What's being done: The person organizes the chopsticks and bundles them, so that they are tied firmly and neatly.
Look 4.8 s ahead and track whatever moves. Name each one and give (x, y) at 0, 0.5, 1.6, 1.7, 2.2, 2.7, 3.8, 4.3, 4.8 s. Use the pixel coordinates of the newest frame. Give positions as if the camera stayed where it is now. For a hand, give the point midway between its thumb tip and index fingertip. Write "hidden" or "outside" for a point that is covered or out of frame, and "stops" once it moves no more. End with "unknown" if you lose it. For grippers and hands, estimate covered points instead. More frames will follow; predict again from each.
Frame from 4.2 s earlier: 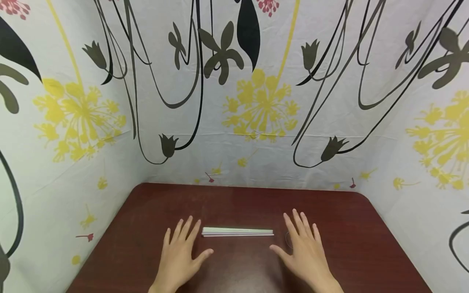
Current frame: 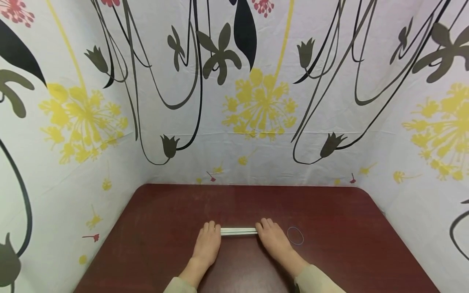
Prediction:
bundle of pale chopsticks: (239, 231) (239, 232) (239, 236) (240, 235) (236, 230) (238, 224) (237, 224) (228, 223) (230, 226)
left hand: (220, 233) (220, 234) (223, 240) (224, 237) (222, 230) (221, 225) (219, 222) (208, 218) (208, 220)
right hand: (266, 229) (265, 229) (262, 238) (259, 238) (268, 209) (274, 204) (290, 198) (288, 222) (298, 231)

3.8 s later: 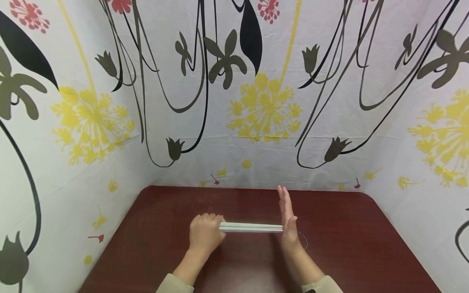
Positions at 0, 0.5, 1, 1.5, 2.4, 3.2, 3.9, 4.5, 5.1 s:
bundle of pale chopsticks: (241, 227) (232, 226) (234, 229) (235, 225) (232, 214) (237, 223) (231, 213) (231, 213) (235, 212)
blue rubber band: (301, 240) (298, 241) (294, 242) (271, 215) (261, 227) (272, 224) (259, 221) (259, 218) (262, 221)
left hand: (223, 224) (212, 220) (212, 223) (213, 218) (212, 217) (214, 219) (215, 223) (214, 221) (219, 221)
right hand: (294, 201) (292, 226) (302, 235) (279, 218) (260, 244) (273, 227) (253, 244) (265, 229) (265, 238)

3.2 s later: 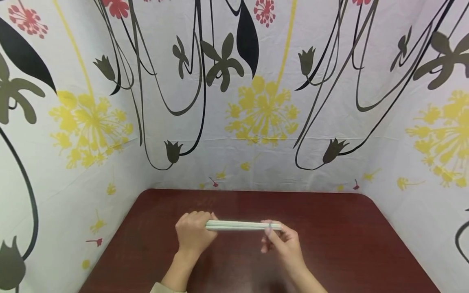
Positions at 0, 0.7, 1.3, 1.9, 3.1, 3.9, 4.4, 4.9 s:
bundle of pale chopsticks: (235, 225) (229, 215) (229, 215) (233, 214) (233, 226) (237, 228) (238, 229) (242, 233)
blue rubber band: (270, 226) (257, 223) (257, 220) (259, 223) (263, 226) (268, 226) (266, 228) (266, 233)
right hand: (271, 229) (250, 246) (263, 231) (262, 240) (276, 231) (279, 232) (275, 231) (267, 234)

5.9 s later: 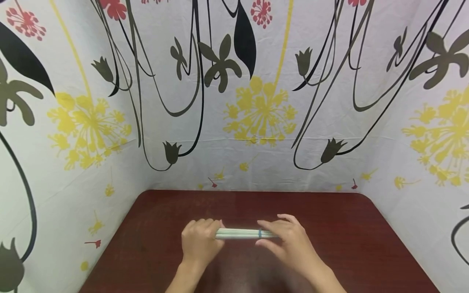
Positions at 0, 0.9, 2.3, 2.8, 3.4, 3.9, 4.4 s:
bundle of pale chopsticks: (241, 234) (243, 237) (241, 232) (244, 227) (242, 223) (243, 222) (243, 228)
blue rubber band: (259, 234) (260, 237) (248, 232) (251, 227) (246, 223) (248, 222) (247, 228)
left hand: (220, 228) (223, 231) (225, 226) (233, 231) (225, 226) (225, 225) (226, 229)
right hand: (260, 235) (266, 244) (254, 234) (269, 231) (272, 226) (272, 224) (271, 229)

